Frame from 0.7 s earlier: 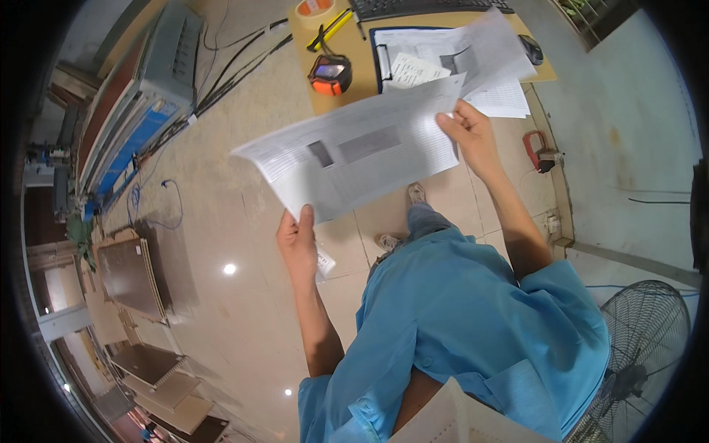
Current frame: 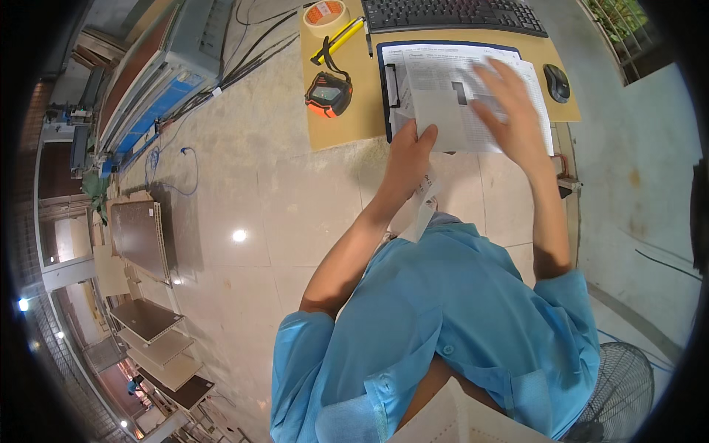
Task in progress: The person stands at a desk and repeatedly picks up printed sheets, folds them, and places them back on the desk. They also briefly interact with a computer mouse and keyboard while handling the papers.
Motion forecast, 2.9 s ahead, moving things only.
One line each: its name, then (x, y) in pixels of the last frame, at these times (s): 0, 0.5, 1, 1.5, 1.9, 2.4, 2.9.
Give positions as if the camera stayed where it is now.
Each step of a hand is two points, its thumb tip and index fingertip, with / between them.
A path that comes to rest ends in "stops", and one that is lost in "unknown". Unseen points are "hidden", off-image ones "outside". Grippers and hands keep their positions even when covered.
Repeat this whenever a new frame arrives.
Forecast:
printed sheets with gray diagram: (471, 102) (470, 98) (470, 97) (463, 87) stops
long white label strip: (423, 207) (386, 148) (388, 141) (373, 150) (299, 159) (222, 182) (195, 100)
left hand: (432, 129)/(437, 129) (399, 95)/(375, 99) (395, 88)/(379, 94) (367, 79)/(367, 95) (235, 129)/(267, 118) (212, 162)/(217, 148) (178, 63)/(183, 55)
right hand: (480, 105)/(483, 76) (423, 102)/(418, 74) (419, 100)/(409, 76) (415, 95)/(416, 63) (299, 149)/(300, 148) (196, 97)/(194, 88) (182, 51)/(187, 50)

